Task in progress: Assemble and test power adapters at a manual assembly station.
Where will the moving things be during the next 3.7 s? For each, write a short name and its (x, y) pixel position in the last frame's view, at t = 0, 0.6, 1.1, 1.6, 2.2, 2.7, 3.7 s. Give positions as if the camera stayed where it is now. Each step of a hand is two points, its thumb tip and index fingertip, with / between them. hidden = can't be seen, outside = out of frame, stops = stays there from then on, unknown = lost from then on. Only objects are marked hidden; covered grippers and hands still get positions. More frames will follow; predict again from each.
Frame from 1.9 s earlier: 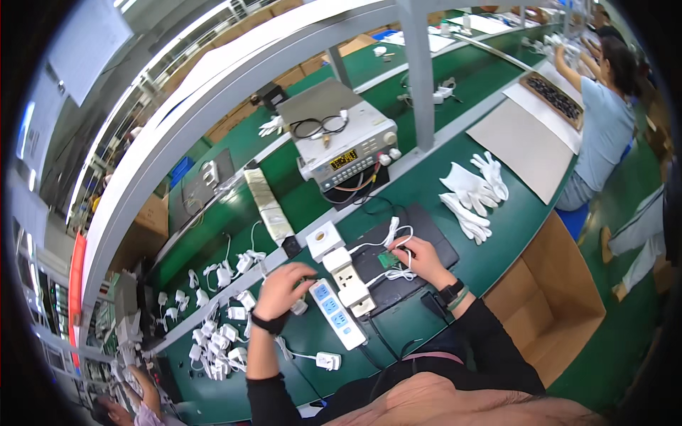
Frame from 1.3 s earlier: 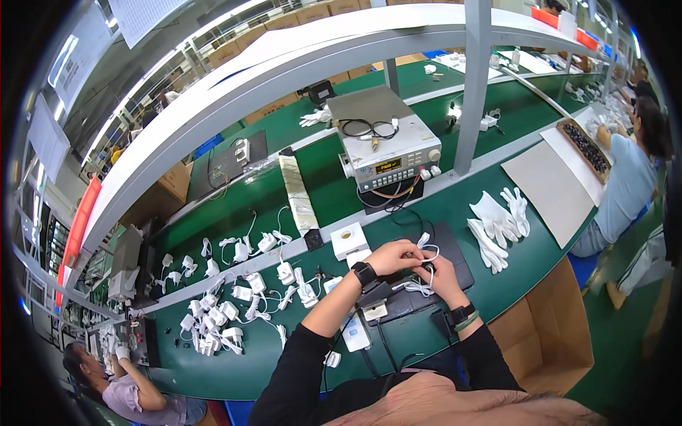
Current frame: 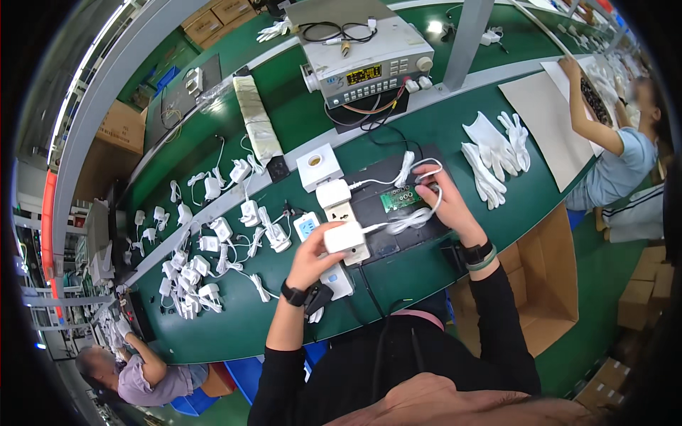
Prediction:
white power adapter with cable: (332, 193) (332, 193) (334, 194) (221, 162) (248, 166) (248, 166) (253, 158)
white power adapter with cable: (343, 236) (327, 226) (342, 267) (352, 273) (353, 274) (324, 216) (353, 239)
left hand: (340, 256)/(332, 224) (320, 246)/(324, 206) (330, 208)/(327, 177) (228, 168)/(212, 149) (350, 278)/(354, 247) (325, 236)/(319, 205) (258, 162)/(253, 147)
right hand: (420, 193)/(417, 176) (417, 197)/(416, 183) (413, 200)/(411, 187) (403, 200)/(397, 186) stops

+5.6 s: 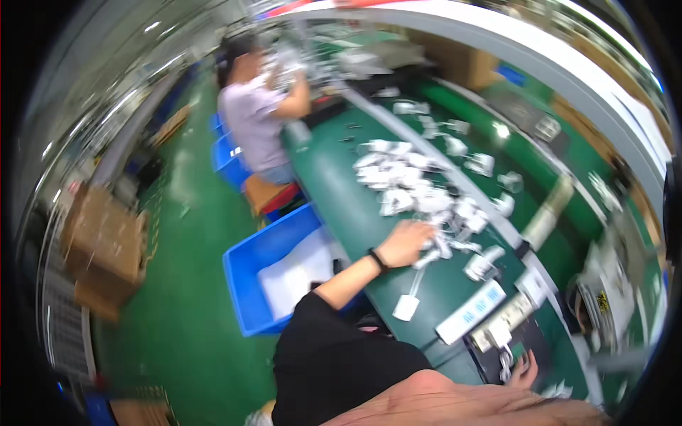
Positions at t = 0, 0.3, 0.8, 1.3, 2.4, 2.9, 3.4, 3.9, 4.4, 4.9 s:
white power adapter with cable: (499, 333) (482, 309) (491, 316) (491, 318) (490, 316) (490, 317) (490, 319) (492, 340) (492, 339) (504, 358)
bunch of white power adapters: hidden hidden hidden hidden hidden hidden hidden (511, 209) (511, 209) (530, 222)
left hand: (417, 248)/(432, 233) (425, 252)/(443, 236) (463, 275)/(480, 264) (467, 252)/(479, 238) (474, 183)/(479, 170) (483, 196)/(489, 189) (483, 203)/(490, 197) (495, 215)/(501, 208) (507, 195)/(501, 174) (520, 247)/(532, 211)
right hand: (522, 361)/(530, 353) (514, 348)/(523, 340) (515, 345)/(524, 341) (516, 347)/(525, 342) (515, 346)/(524, 340) (514, 347)/(523, 341) (515, 347)/(525, 342) (516, 362)/(526, 356) (519, 360)/(528, 354) (523, 367)/(532, 361)

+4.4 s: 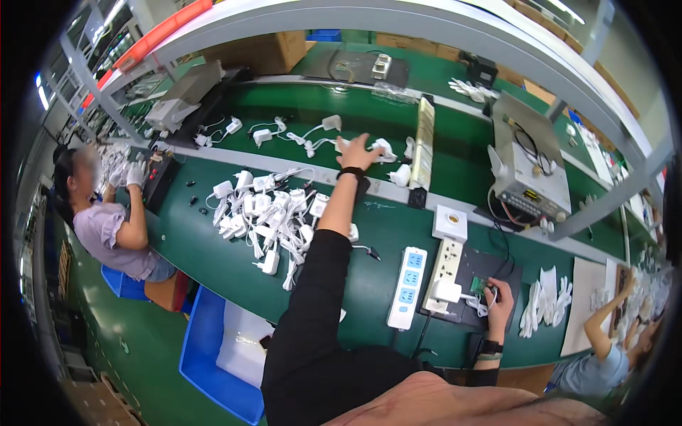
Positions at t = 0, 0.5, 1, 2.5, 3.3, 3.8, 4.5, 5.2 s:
white power adapter with cable: (448, 291) (471, 296) (470, 293) (458, 293) (446, 290) (454, 287) (461, 273) (458, 277)
white power adapter with cable: (340, 309) (340, 309) (340, 309) (340, 309) (340, 309) (325, 302) (306, 292) (335, 292)
bunch of white power adapters: (391, 161) (420, 164) (420, 158) (322, 231) (317, 234) stops
left hand: (382, 153)/(366, 136) (422, 195)/(416, 155) (415, 175)/(418, 152) (321, 237)/(330, 205) (305, 284)/(314, 259) (301, 327)/(304, 304) (298, 275)/(298, 265) (330, 284)/(317, 265)

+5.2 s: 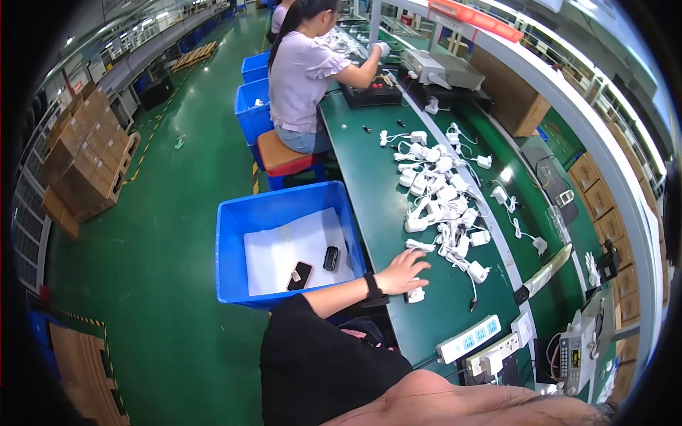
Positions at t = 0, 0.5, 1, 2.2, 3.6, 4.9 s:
white power adapter with cable: (492, 364) (479, 365) (473, 362) (472, 361) (478, 348) (520, 236)
white power adapter with cable: (416, 294) (416, 277) (402, 269) (398, 261) stops
left hand: (424, 285)/(430, 265) (416, 272)/(427, 257) (404, 264)/(417, 251) (407, 258)/(415, 251) (455, 338)/(479, 332) (517, 237)/(531, 225)

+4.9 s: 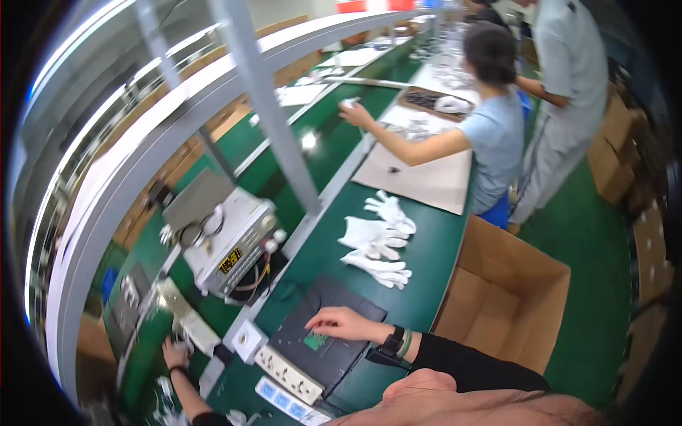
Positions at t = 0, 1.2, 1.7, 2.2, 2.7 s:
white power adapter with cable: (183, 343) outside hidden hidden hidden
left hand: (186, 347)/(168, 333) (157, 423)/(151, 422) outside/(226, 421) (301, 375)/(276, 351) (303, 375)/(287, 357)
right hand: (317, 331)/(309, 327) (312, 335)/(306, 332) (320, 328)/(313, 324) (283, 364)/(278, 370) (287, 370)/(284, 375)

